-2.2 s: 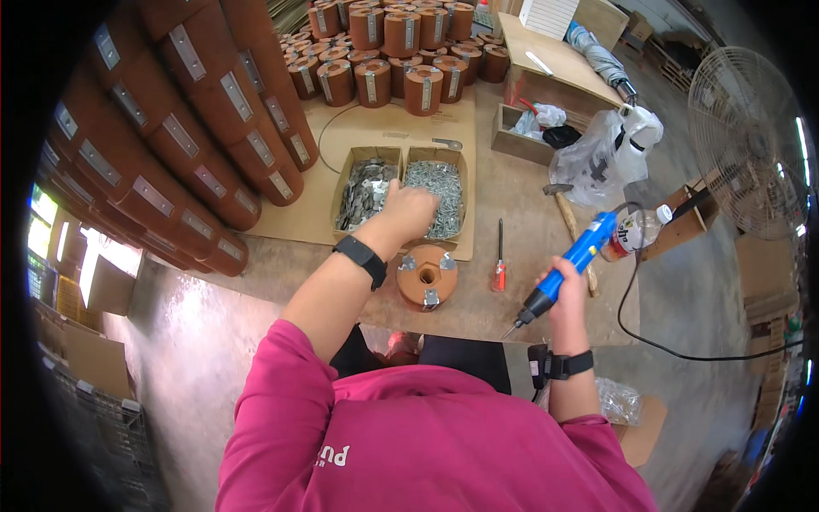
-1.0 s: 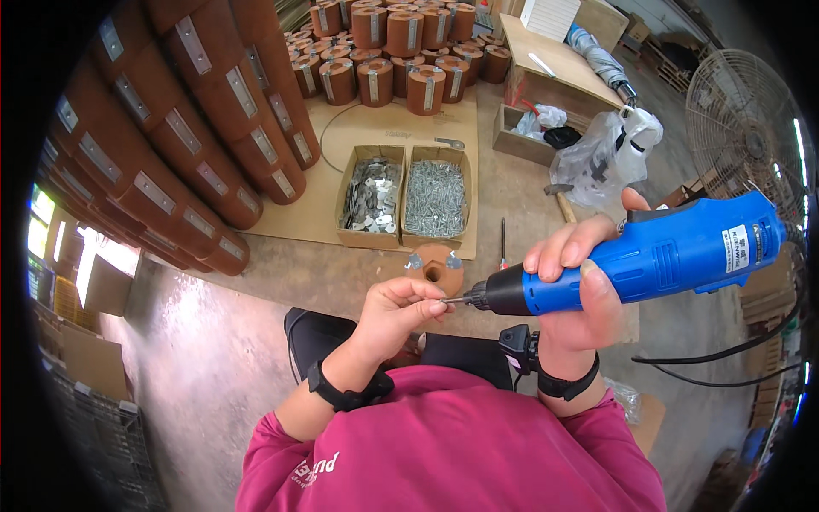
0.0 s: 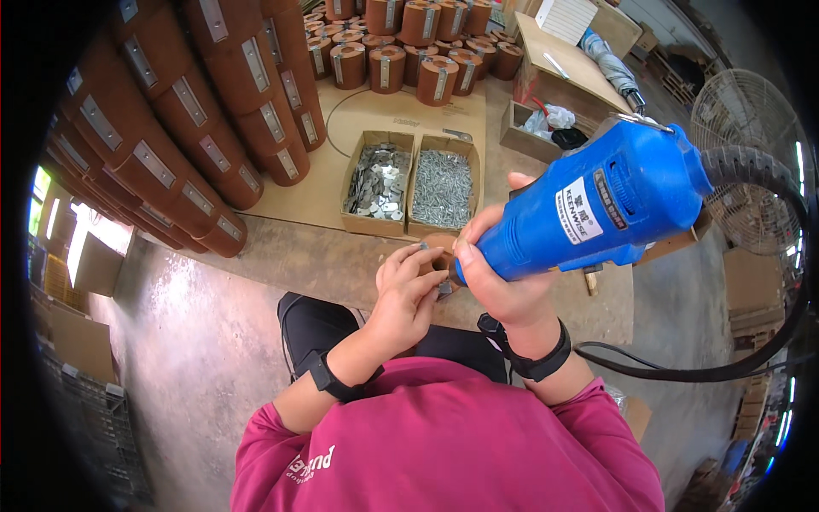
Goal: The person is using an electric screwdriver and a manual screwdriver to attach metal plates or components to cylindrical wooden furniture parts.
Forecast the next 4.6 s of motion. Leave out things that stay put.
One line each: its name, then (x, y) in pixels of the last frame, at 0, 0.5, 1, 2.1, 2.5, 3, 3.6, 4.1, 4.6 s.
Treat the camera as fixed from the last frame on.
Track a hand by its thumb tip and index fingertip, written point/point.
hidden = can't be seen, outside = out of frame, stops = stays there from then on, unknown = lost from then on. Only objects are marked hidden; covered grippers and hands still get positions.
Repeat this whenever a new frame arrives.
blue electric screwdriver: (582, 211) (536, 185) (501, 185) (624, 223) (586, 210) (559, 188) (623, 214) (558, 237) (545, 219)
left hand: (433, 294)/(446, 276) (451, 302)/(444, 260) (452, 296)/(445, 272) (448, 299)/(437, 274) (450, 298)/(436, 274) (447, 296)/(438, 273) (447, 297)/(438, 271) (442, 295)/(434, 239) (439, 299)/(416, 237)
right hand: (461, 250)/(507, 181) (457, 232)/(494, 171) (448, 234)/(485, 168) (529, 226)/(569, 170) (486, 231)/(523, 183) (466, 232)/(503, 176) (572, 213)/(598, 177) (541, 244)/(555, 227) (532, 262)/(547, 229)

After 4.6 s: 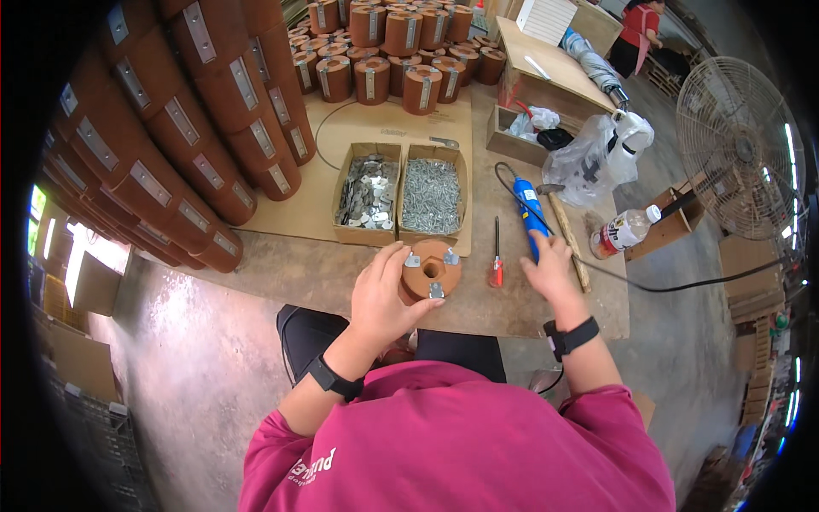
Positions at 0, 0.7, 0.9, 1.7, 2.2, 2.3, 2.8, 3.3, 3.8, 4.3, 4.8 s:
red-handled manual screwdriver: (496, 264) (551, 249) (552, 248) (475, 264) (464, 263) (458, 266) (466, 247) (521, 247) (478, 260) (474, 256) (480, 263)
left hand: (433, 304)/(408, 245) (442, 304)/(446, 247) (441, 307)/(438, 259) (441, 306)/(433, 278) (440, 298)/(432, 275) (439, 299)/(431, 276) (435, 302)/(435, 281) (423, 289)/(405, 249) (402, 254)/(398, 259) (404, 253)/(401, 247) (438, 301)/(430, 267)
right hand: (525, 263)/(538, 230) (533, 253)/(539, 245) (532, 240)/(543, 223) (494, 232)/(469, 267) (463, 264)/(465, 277) (450, 243)/(449, 263) (462, 251)/(469, 257) (492, 232)/(504, 236) (452, 249)/(456, 255) (448, 248)/(455, 255) (456, 256)/(459, 252)

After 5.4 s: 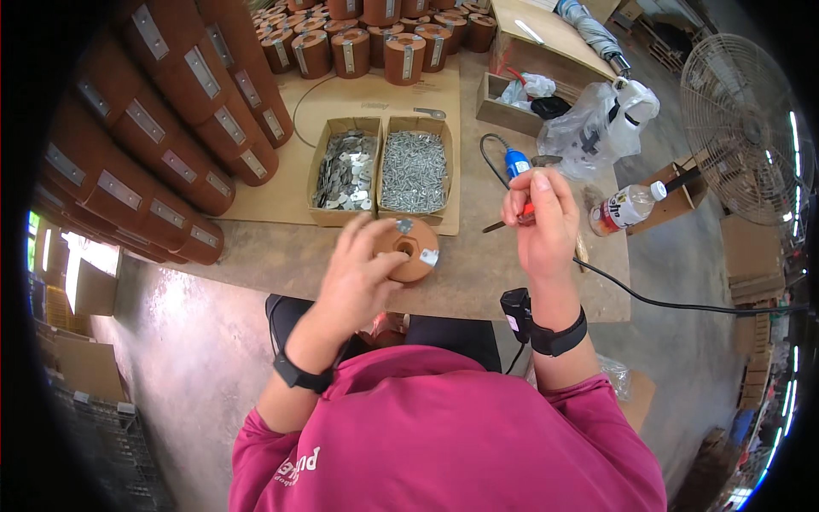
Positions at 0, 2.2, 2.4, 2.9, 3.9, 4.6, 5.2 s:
blue electric screwdriver: (521, 173) (542, 207) (539, 210) (535, 205) (593, 214) stops
red-handled manual screwdriver: (522, 215) (504, 255) stops
brown wooden cylinder with metal strips: (407, 250) (411, 254) (411, 253) (411, 253) (414, 252) (397, 248) (390, 251)
left hand: (395, 287)/(400, 255) (418, 287)/(410, 264) unknown
right hand: (537, 176)/(518, 187) (472, 224)/(515, 150) (469, 229)/(503, 148) (434, 241)/(463, 170) (521, 214)/(568, 145) unknown

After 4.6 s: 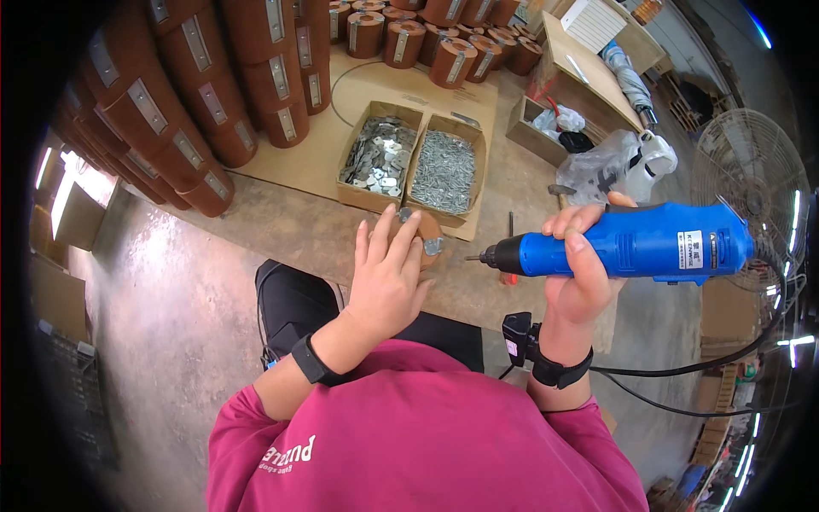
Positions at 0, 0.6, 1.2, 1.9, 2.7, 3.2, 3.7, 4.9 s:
blue electric screwdriver: (620, 242) (617, 242) (586, 215) (611, 219) (546, 274) (547, 282) (561, 277) (548, 280)
brown wooden cylinder with metal strips: (420, 239) (412, 241) (419, 240) (413, 239) (399, 235) (425, 120) (404, 2) (414, 0)
left hand: (424, 285)/(421, 248) (423, 271)/(408, 229) (427, 271)/(419, 239) (422, 274)/(417, 241) (415, 263)/(396, 234) (420, 131)/(421, 94) (407, 7)/outside unknown

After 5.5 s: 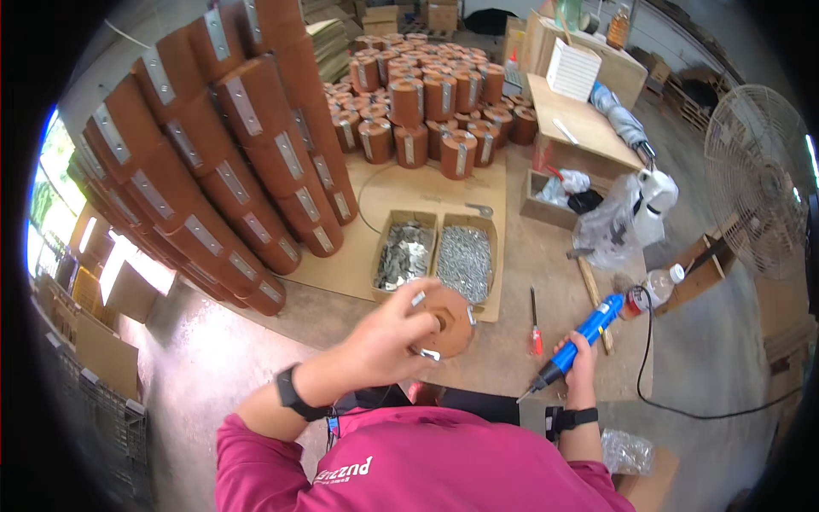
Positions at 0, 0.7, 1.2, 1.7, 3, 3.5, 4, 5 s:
blue electric screwdriver: (578, 342) (581, 341) (582, 343) (582, 342) (581, 344) (581, 345) (581, 344) (608, 329)
brown wooden cylinder with metal strips: (439, 321) (453, 341) (456, 335) stops
small metal plate: hidden hidden hidden (417, 281) (455, 360) stops
left hand: (430, 358)/(430, 328) (457, 370)/(435, 322) (413, 283)/(413, 269) (414, 283)/(407, 279) (450, 369)/(454, 347) unknown
right hand: (574, 333)/(576, 334) (575, 333)/(574, 335) (575, 334)/(577, 334) (575, 332)/(577, 334) (576, 333)/(577, 334) (575, 333)/(577, 335) (575, 333)/(577, 334) (599, 318)/(602, 312)

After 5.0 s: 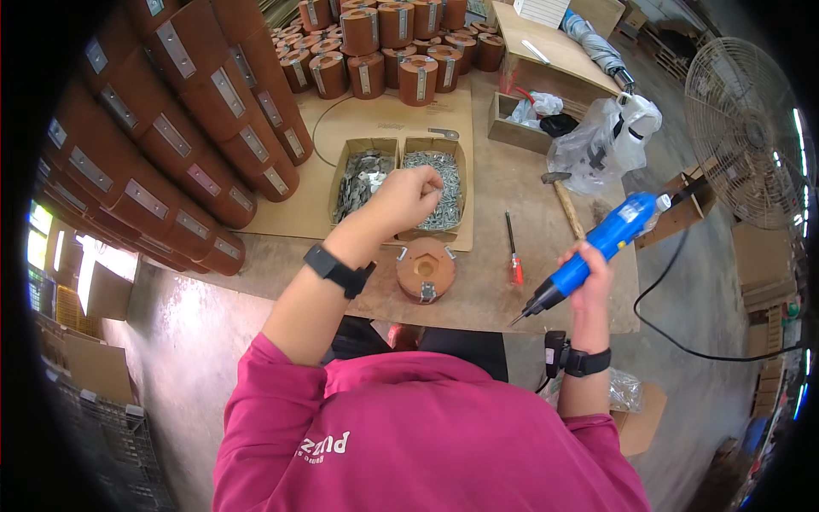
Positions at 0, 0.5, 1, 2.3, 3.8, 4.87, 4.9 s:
blue electric screwdriver: (592, 255) (616, 257) (603, 261) (561, 223) (517, 181) (606, 234) (606, 238)
small silver screw: hidden (427, 269) (417, 282) hidden hidden hidden hidden
left hand: (435, 197)/(436, 193) (419, 274)/(423, 265) (410, 289)/(411, 274) (420, 306)/(433, 279) (437, 298)/(430, 274) stops
right hand: (583, 243)/(584, 237) (610, 253)/(644, 180) (600, 262)/(630, 179) (443, 253)/(480, 180) (425, 240)/(445, 182) (595, 221)/(606, 198) (598, 226)/(607, 205)

